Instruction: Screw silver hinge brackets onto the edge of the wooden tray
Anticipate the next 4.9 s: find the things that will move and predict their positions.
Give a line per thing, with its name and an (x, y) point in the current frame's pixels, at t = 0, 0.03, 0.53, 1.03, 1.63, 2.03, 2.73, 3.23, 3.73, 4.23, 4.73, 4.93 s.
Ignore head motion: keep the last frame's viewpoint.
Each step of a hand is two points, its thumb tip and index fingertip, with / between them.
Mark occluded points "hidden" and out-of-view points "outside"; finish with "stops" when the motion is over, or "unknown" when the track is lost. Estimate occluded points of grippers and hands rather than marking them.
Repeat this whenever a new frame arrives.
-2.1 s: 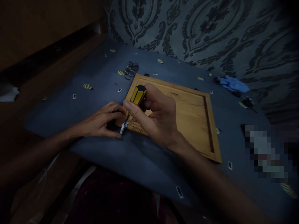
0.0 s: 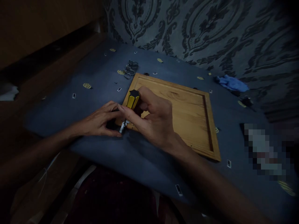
yellow and black screwdriver: (131, 104) (131, 104) (133, 102) (134, 101) (135, 101) (137, 99) (130, 104) (132, 107) (130, 106) (138, 99) (134, 102) (133, 102)
right hand: (119, 105)/(140, 113) (118, 104)/(139, 113) (114, 105)/(126, 108) unknown

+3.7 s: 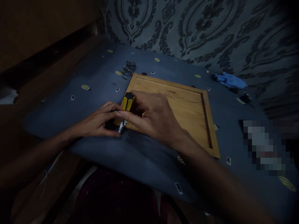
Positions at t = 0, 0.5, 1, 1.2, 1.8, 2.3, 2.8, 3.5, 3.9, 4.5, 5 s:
yellow and black screwdriver: (127, 106) (134, 98) (131, 101) (130, 102) (129, 105) (142, 93) (132, 102) (131, 104) (128, 105) (141, 93) (132, 101)
right hand: (110, 112)/(126, 116) (117, 101)/(129, 108) (116, 105)/(127, 111) (115, 108)/(127, 112) (116, 112)/(125, 116) (122, 95)/(133, 105) (119, 103)/(130, 111) (114, 109)/(124, 111) (112, 110)/(124, 112) (127, 89)/(144, 99) (121, 97)/(137, 105)

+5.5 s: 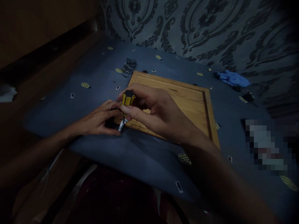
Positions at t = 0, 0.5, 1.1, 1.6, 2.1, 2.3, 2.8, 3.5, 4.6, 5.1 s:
yellow and black screwdriver: (127, 103) (128, 102) (136, 94) (132, 98) (130, 100) (132, 100) (131, 103) (135, 100) (130, 102) (129, 101)
right hand: (114, 107)/(124, 112) (112, 104)/(130, 109) (119, 94)/(137, 103) (118, 98)/(133, 105) (116, 101)/(128, 104) (114, 102)/(123, 107) (111, 100)/(140, 112) (117, 97)/(140, 109) (113, 108)/(125, 112) (114, 102)/(130, 111)

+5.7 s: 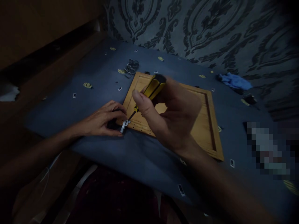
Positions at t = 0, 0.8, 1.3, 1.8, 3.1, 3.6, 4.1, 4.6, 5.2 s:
yellow and black screwdriver: (148, 94) (136, 100) (134, 103) (134, 103) (140, 98) (136, 101) (132, 107) (129, 105) (130, 105)
right hand: (130, 91)/(144, 109) (125, 98)/(143, 113) (120, 102)/(139, 111) (120, 110)/(131, 115) (128, 98)/(140, 109) (124, 102)/(136, 110) (117, 114)/(128, 118) (118, 113)/(131, 117) (117, 110)/(135, 115)

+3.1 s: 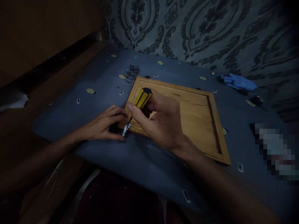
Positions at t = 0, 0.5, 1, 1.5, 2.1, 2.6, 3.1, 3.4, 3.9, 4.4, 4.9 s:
yellow and black screwdriver: (140, 103) (136, 106) (133, 111) (130, 110) (131, 109) (130, 108) (130, 107) (155, 87) (138, 100) (133, 104) (131, 109)
right hand: (129, 103)/(141, 113) (125, 107)/(137, 115) (119, 119)/(130, 122) (120, 118)/(132, 121) (118, 115)/(136, 119) (122, 111)/(139, 118) (122, 110)/(138, 118) (135, 89)/(151, 102) (129, 104)/(135, 109) (126, 107)/(136, 113) (120, 115)/(137, 120)

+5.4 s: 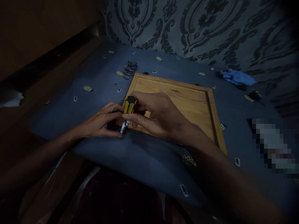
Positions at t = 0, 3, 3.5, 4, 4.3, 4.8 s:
yellow and black screwdriver: (129, 108) (157, 98) stops
silver hinge bracket: hidden hidden hidden hidden (138, 84) (142, 105)
left hand: (125, 137)/(128, 123) (121, 75)/(120, 69) unknown
right hand: (118, 117)/(130, 118) (159, 96)/(158, 101) (159, 97)/(157, 102) (158, 97)/(157, 103) (158, 100)/(156, 103) (158, 103)/(154, 102)

